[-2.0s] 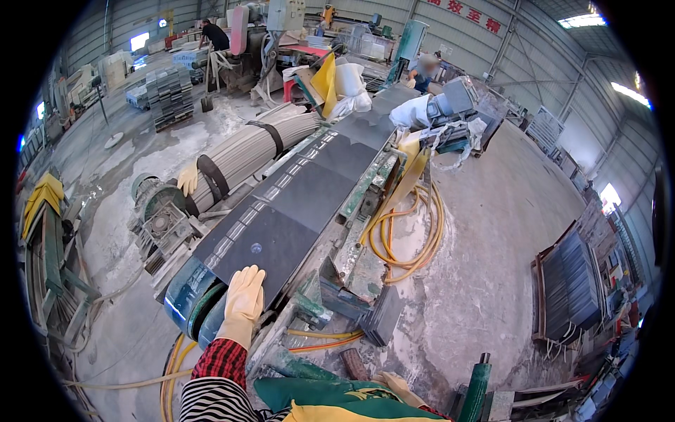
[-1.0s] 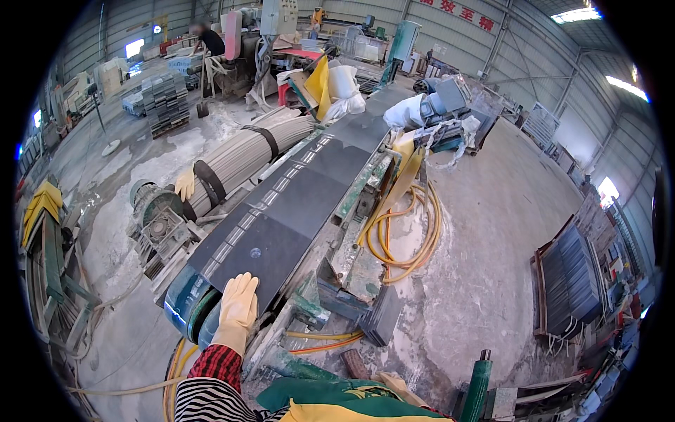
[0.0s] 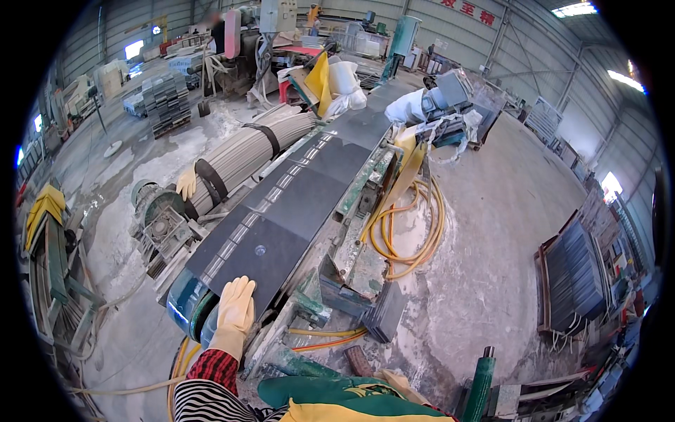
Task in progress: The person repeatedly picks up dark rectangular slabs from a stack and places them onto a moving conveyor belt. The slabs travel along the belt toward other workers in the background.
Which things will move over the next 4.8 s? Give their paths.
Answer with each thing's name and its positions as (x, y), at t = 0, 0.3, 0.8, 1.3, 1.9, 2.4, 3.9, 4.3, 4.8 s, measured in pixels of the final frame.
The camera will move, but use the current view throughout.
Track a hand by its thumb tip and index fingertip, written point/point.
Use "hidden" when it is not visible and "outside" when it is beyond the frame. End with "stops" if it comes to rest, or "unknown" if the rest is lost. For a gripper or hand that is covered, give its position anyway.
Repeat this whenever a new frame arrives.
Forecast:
dark rectangular stone slab: (248, 255) (246, 258) (244, 261) (241, 265) (239, 268) (238, 271) (230, 277) (224, 278) (223, 289)

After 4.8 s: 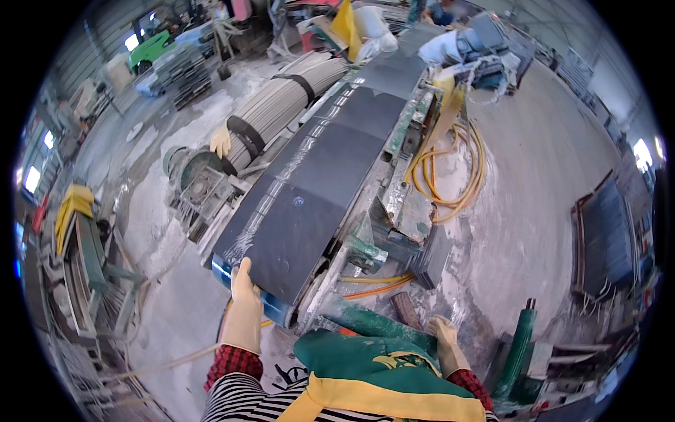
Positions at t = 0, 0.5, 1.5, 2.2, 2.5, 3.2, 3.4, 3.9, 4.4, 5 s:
dark rectangular stone slab: (274, 243) (272, 228) (519, 399) hidden outside hidden hidden (585, 412) stops
dark rectangular stone slab: (327, 167) (327, 167) (327, 167) (327, 167) (327, 167) (327, 167) (327, 167) (327, 167) (327, 167) (307, 181)
left hand: (247, 261)/(248, 259) (247, 243)/(255, 233) (481, 357)/(478, 350) outside/(507, 417) outside/(491, 421) (516, 415)/(509, 414) (516, 416)/(508, 413) (491, 357)/(483, 354) (416, 269)/(411, 259) (347, 207)/(345, 188)
right hand: (435, 318)/(433, 315) (449, 323)/(446, 320) (471, 411)/(472, 398) outside outside outside outside outside (512, 365)/(512, 357) (469, 316)/(460, 310)

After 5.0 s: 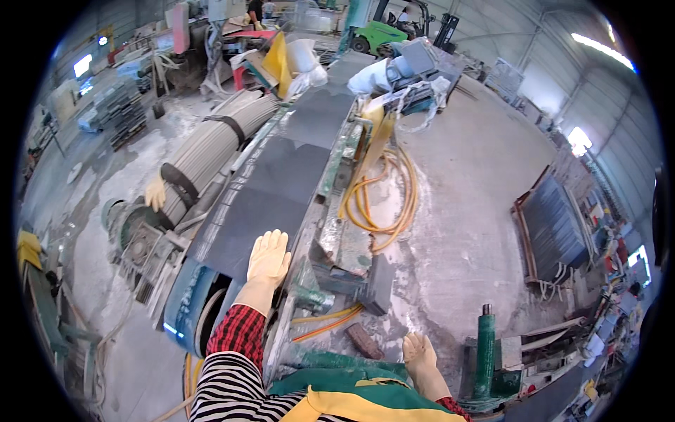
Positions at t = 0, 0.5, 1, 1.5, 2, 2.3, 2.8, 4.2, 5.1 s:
dark rectangular stone slab: (245, 234) (254, 216) (285, 239) (289, 246) (272, 251) (272, 253) (266, 262) (264, 275) (261, 283)
left hand: (288, 254)/(283, 235) (305, 218)/(296, 201) (251, 270)/(243, 252) (237, 272)/(229, 257) (237, 275)/(228, 261) (238, 275)/(228, 261) (237, 279)/(227, 265) (233, 287)/(223, 273) (231, 293)/(221, 278)
right hand: (428, 337)/(417, 333) (421, 352)/(413, 342) (396, 341)/(389, 341) (398, 344)/(394, 346) stops

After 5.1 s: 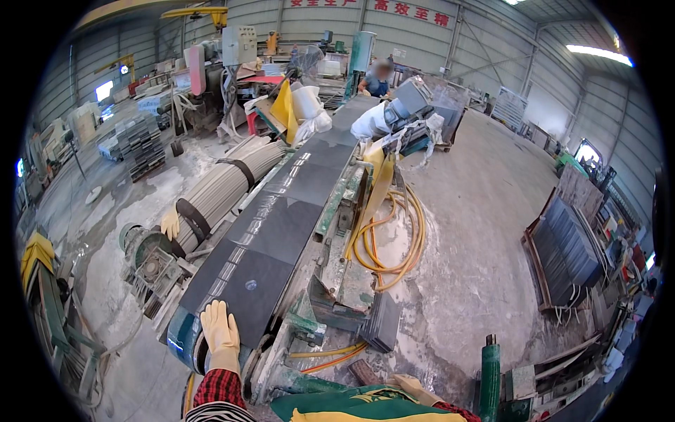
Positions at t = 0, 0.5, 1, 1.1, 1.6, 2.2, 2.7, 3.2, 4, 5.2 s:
dark rectangular stone slab: (237, 287) (234, 290) (235, 291) (233, 293) (235, 294) (234, 298) (233, 300) (229, 305) (218, 301) (500, 407)
left hand: (230, 316)/(222, 303) (228, 320)/(221, 306) (227, 323)/(220, 308) (225, 324)/(218, 310) (224, 327)/(218, 313) (219, 331)/(214, 317) (217, 334)/(214, 320) (211, 338)/(193, 327) (165, 317)/(184, 315) (395, 387)/(412, 377)
right hand: (395, 375)/(390, 378) (394, 375)/(389, 379) (397, 375)/(385, 379) (394, 375)/(385, 379) (395, 375)/(389, 379) (393, 375)/(387, 380) (393, 377)/(386, 379) (392, 377)/(389, 378) (399, 376)/(400, 379) (466, 417)/(449, 406)

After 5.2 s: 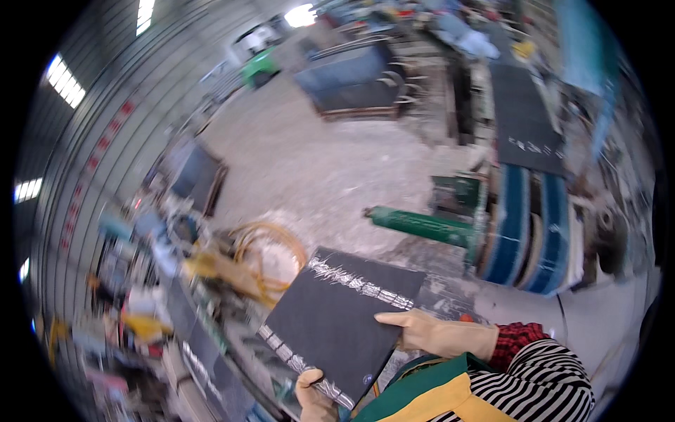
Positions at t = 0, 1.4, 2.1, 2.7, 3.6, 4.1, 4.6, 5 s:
dark rectangular stone slab: (341, 320) (543, 188) (539, 185) (516, 177) stops
left hand: (313, 376)/(323, 350) (488, 226)/(487, 233) (485, 218)/(479, 221) (342, 306)/(339, 304) (276, 413)/(260, 411) (274, 411)/(259, 407) (251, 383)/(239, 380) (247, 379)/(235, 378)
right hand: (383, 318)/(369, 325) (534, 246)/(540, 241) (535, 237)/(528, 255) (472, 207)/(461, 209) (361, 319)/(354, 326) (366, 297)/(365, 302) (370, 293)/(370, 294) (373, 304)/(373, 307)

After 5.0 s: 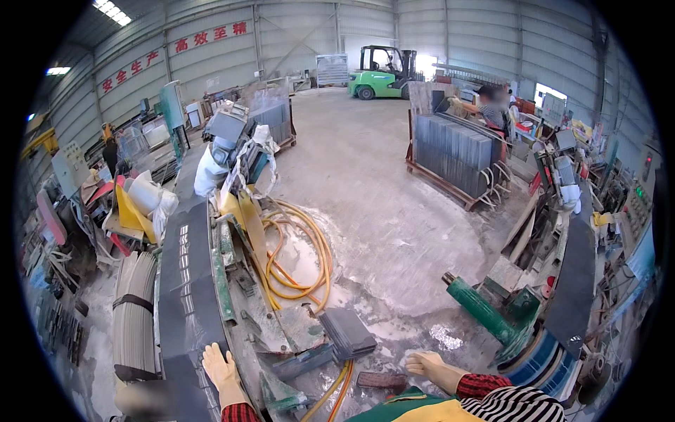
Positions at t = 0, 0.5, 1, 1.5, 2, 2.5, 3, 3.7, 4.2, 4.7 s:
left hand: (228, 355)/(213, 346) (213, 418)/(202, 410) (216, 420)/(204, 413) outside/(204, 417) outside/(206, 418) outside outside outside outside outside
right hand: (413, 355)/(409, 357) (386, 381)/(383, 385) (392, 375)/(391, 381) (384, 379)/(383, 385) stops

